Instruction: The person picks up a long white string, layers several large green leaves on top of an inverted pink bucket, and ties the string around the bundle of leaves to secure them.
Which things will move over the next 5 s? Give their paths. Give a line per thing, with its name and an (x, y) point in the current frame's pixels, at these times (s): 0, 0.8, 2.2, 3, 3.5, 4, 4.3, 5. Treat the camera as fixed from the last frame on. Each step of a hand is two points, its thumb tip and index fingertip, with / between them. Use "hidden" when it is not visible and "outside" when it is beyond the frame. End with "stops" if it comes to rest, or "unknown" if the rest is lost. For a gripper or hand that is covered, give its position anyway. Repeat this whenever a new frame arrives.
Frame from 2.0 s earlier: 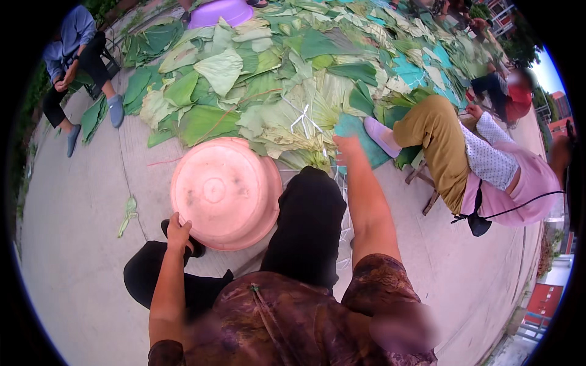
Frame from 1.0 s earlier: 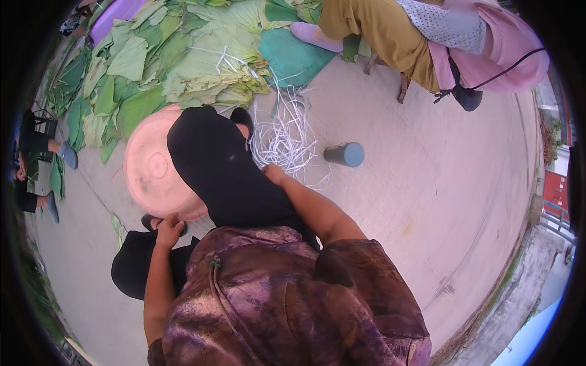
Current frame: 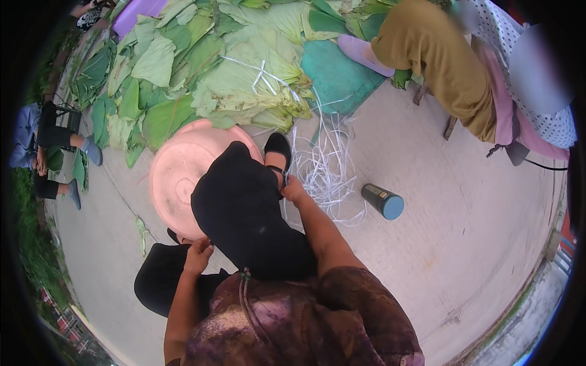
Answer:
long white string: (287, 179) (318, 184) (176, 186) (170, 170) (179, 182) (182, 187) (195, 181) (202, 191)
left hand: (212, 245)/(210, 235) (225, 230)/(220, 219) (122, 216)/(128, 221) (117, 240)/(121, 240) (123, 258)/(127, 259) (132, 248)/(135, 250) (143, 247)/(145, 249) (145, 241)/(147, 243)
right hand: (283, 186)/(285, 177) (305, 193)/(310, 194) (219, 209)/(232, 205) (268, 99)/(283, 94) (325, 69)/(335, 68) (305, 69)/(317, 65) (328, 65)/(337, 63) (201, 194)/(196, 189)

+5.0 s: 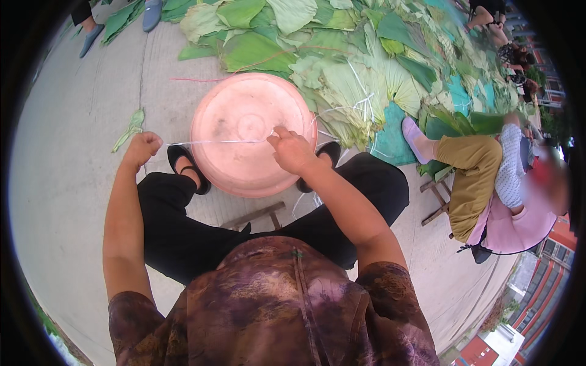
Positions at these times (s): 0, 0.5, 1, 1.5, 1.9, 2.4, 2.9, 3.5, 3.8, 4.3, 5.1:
long white string: (261, 141) (193, 142) (205, 143) (210, 148) (216, 166) (239, 250) (266, 302) stops
left hand: (160, 140)/(158, 144) (140, 140)/(136, 136) (132, 121)/(127, 107) (147, 114)/(144, 100) (156, 108)/(153, 94) (164, 102)/(161, 90) (159, 108)/(157, 101) (155, 109)/(154, 102) (158, 106)/(156, 101) (158, 106)/(158, 100) (163, 104)/(162, 98)
right hand: (281, 145)/(277, 138) (251, 153)/(248, 141) (246, 155)/(245, 143) (247, 148)/(246, 138) (248, 148)/(246, 137) (257, 161)/(249, 146) (272, 198)/(270, 197) (278, 199)/(276, 198) stops

